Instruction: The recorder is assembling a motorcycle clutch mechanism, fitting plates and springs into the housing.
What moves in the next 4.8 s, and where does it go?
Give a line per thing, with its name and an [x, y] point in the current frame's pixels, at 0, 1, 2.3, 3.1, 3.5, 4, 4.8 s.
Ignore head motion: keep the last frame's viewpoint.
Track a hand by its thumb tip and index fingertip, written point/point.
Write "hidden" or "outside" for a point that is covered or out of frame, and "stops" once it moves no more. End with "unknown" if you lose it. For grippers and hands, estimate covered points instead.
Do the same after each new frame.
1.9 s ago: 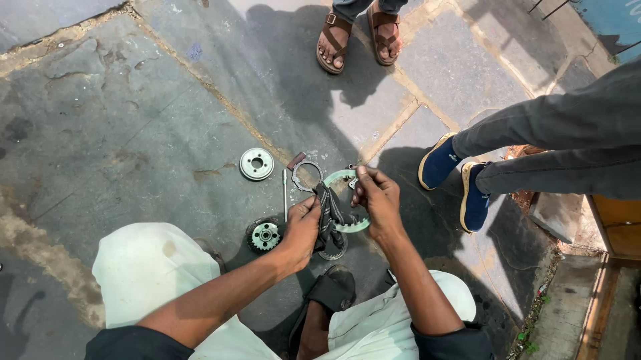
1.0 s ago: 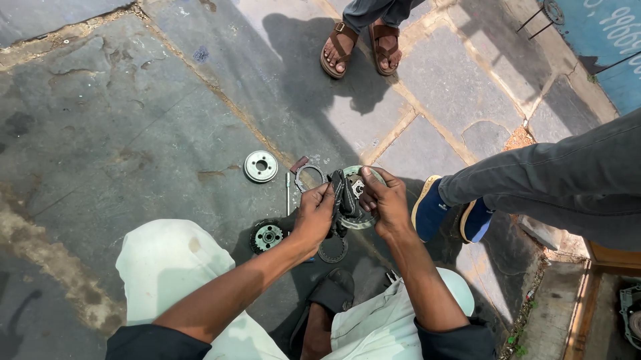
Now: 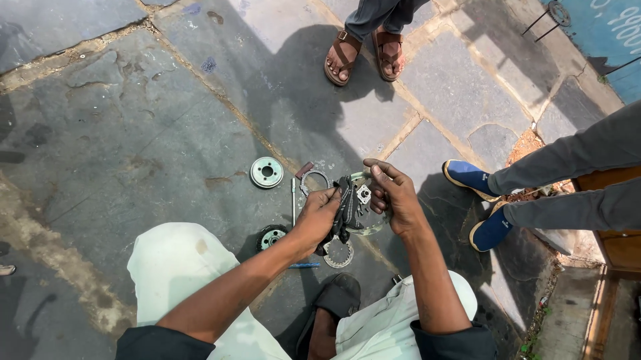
dark striped rag: [342, 212] [339, 209] [329, 212] [330, 198] [309, 193] [312, 192] [214, 153]
toothed steel clutch plate: [364, 203] [355, 186] [351, 194] [375, 170] [320, 152] [343, 181] [268, 227]
left hand: [342, 192]/[353, 205] [332, 200]/[339, 210] [324, 193]/[334, 201] [329, 196]/[334, 200] [296, 162]/[305, 163] [304, 179]/[308, 189] [189, 131]/[198, 129]
right hand: [374, 167]/[369, 172] [371, 168]/[364, 171] [357, 165]/[354, 168] [403, 158]/[389, 164] [318, 205]/[312, 208] [356, 174]/[348, 172] [309, 233]/[312, 231]

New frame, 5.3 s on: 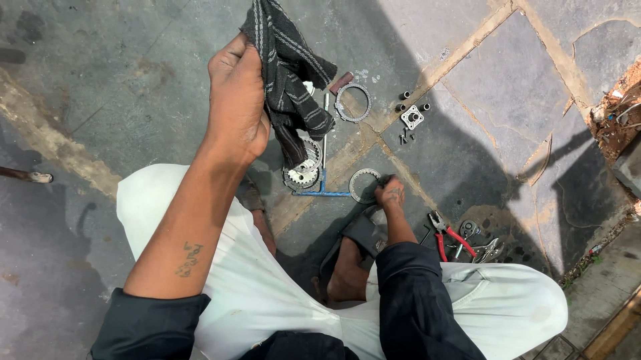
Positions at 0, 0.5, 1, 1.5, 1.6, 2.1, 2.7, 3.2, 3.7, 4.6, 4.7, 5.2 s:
dark striped rag: [285, 75] [306, 80] [308, 200] [384, 239] [378, 239] [391, 172] [397, 169] [425, 181] [431, 179] [242, 28] [238, 28] [266, 71]
toothed steel clutch plate: [367, 186] [377, 184] [561, 144] outside outside [446, 308] hidden hidden hidden [319, 184] [302, 190] [302, 190]
toothed steel clutch plate: hidden hidden [379, 199] [379, 199] [379, 199] [379, 199] [379, 199] [379, 199] [379, 199] [379, 199] [379, 199] [367, 192]
left hand: [262, 32]/[283, 35] [299, 50]/[314, 63] [338, 55]/[352, 71] [390, 151]/[395, 149] [392, 146]/[402, 150] [394, 118]/[402, 127] [388, 107]/[397, 115] [408, 115]/[414, 125] [404, 111]/[406, 120] outside outside [248, 8]/[278, 6]
right hand: [381, 186]/[387, 180] [395, 175]/[396, 167] outside [422, 143]/[420, 122] [430, 133]/[434, 121] [442, 99]/[429, 100] [462, 80]/[437, 76] [476, 79]/[460, 75] [499, 60]/[468, 66] [341, 159]/[337, 160] [342, 161]/[340, 163] [357, 183]/[365, 183]

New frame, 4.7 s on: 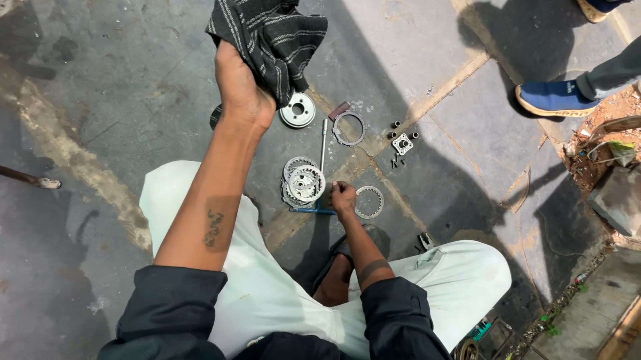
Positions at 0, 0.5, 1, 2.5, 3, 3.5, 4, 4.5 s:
dark striped rag: [270, 38] [296, 62] [339, 67] [392, 122] [396, 146] [441, 177] [411, 209] [411, 209]
toothed steel clutch plate: [368, 202] [358, 201] [354, 148] [432, 121] [453, 152] [514, 223] [481, 179] [347, 209]
left hand: [236, 22]/[259, 13] [269, 35]/[292, 34] [333, 83]/[334, 76] [397, 134]/[397, 133] [396, 136]/[394, 134] [435, 139]/[445, 137] [358, 199]/[354, 187] [303, 201]/[273, 191]
right hand: [334, 182]/[332, 185] [347, 204]/[355, 205] [376, 108]/[369, 119] [463, 97]/[449, 100] [478, 100]/[459, 136] [522, 154]/[522, 195] [500, 154]/[484, 182] [338, 214]/[352, 218]

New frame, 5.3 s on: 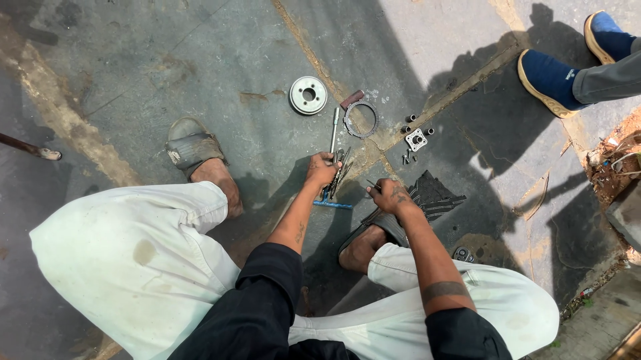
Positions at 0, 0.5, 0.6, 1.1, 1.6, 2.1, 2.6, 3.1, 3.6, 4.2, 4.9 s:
toothed steel clutch plate: [339, 170] [353, 151] [351, 153] hidden hidden hidden hidden hidden hidden hidden hidden
toothed steel clutch plate: [376, 187] [352, 174] [354, 176] [361, 172] stops
splined metal clutch hub: [330, 175] [345, 153] [342, 153] [392, 69] outside hidden hidden hidden hidden hidden [307, 86]
dark clutch friction ring: hidden hidden [322, 143] [322, 143] [322, 143] [326, 140] [331, 136] [338, 131] [339, 134] [348, 144] [327, 116]
left hand: [341, 164]/[333, 156] [334, 148]/[329, 149] [332, 147]/[325, 146] [348, 17]/[374, 18] outside [295, 63]/[353, 61] [283, 73]/[338, 69] [303, 95]/[356, 101] [306, 98]/[353, 104] [322, 107]/[367, 110] [299, 82]/[356, 70]
right hand: [368, 188]/[378, 192] [339, 186]/[351, 172] [337, 189]/[350, 170] [530, 9]/outside [401, 108]/[391, 92] [331, 117]/[329, 108] [347, 125]/[348, 103] [343, 181]/[346, 163] [333, 187]/[338, 168] [327, 191]/[378, 109] [345, 203]/[344, 182]

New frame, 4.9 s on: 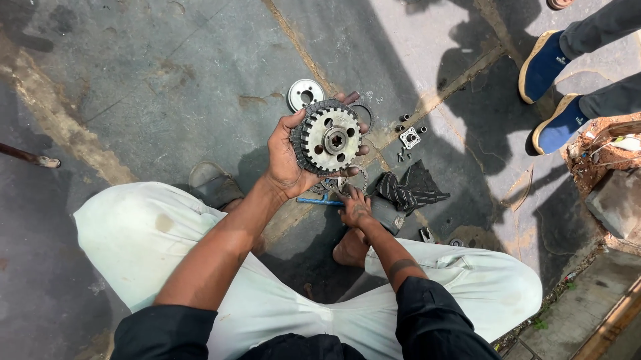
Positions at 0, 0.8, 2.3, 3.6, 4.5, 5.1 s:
toothed steel clutch plate: [353, 183] hidden [358, 175] [349, 165] stops
splined metal clutch hub: [330, 138] [332, 140] [344, 152] [352, 166] stops
dark clutch friction ring: [324, 137] [326, 139] [338, 151] [347, 166] stops
left hand: [300, 110]/[349, 97] [302, 113]/[349, 97] [318, 124]/[357, 130] [328, 138]/[363, 143] stops
right hand: [339, 214]/[338, 193] [370, 176]/[370, 169] [393, 195]/[394, 186] [338, 195]/[380, 132] [330, 205]/[376, 137] [331, 206]/[375, 135]

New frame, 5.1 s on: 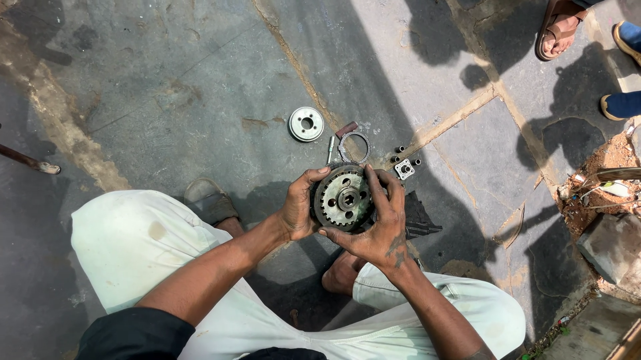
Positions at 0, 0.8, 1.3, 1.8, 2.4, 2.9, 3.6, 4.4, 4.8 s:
toothed steel clutch plate: [345, 198] [342, 191] [339, 183] [344, 177] [361, 173] [353, 176] [312, 156] [317, 164] [322, 165]
splined metal clutch hub: [346, 199] [342, 191] [339, 184] [344, 177] [364, 173] [356, 177] [315, 156] [320, 165] [325, 166]
left hand: [324, 168]/[357, 173] [319, 161]/[356, 163] [316, 152]/[354, 157] [317, 154]/[336, 157] [335, 163]/[346, 151] [331, 161]/[343, 154] [289, 143]/[305, 140] [296, 150]/[312, 146] [301, 149]/[317, 148]
right hand: [324, 234]/[369, 169] [342, 230]/[371, 163] [363, 204]/[364, 167] [371, 190]/[370, 165] [385, 184]/[384, 164] [376, 189]/[377, 169] [322, 246]/[310, 229] [325, 238]/[314, 218] [333, 207]/[333, 199]

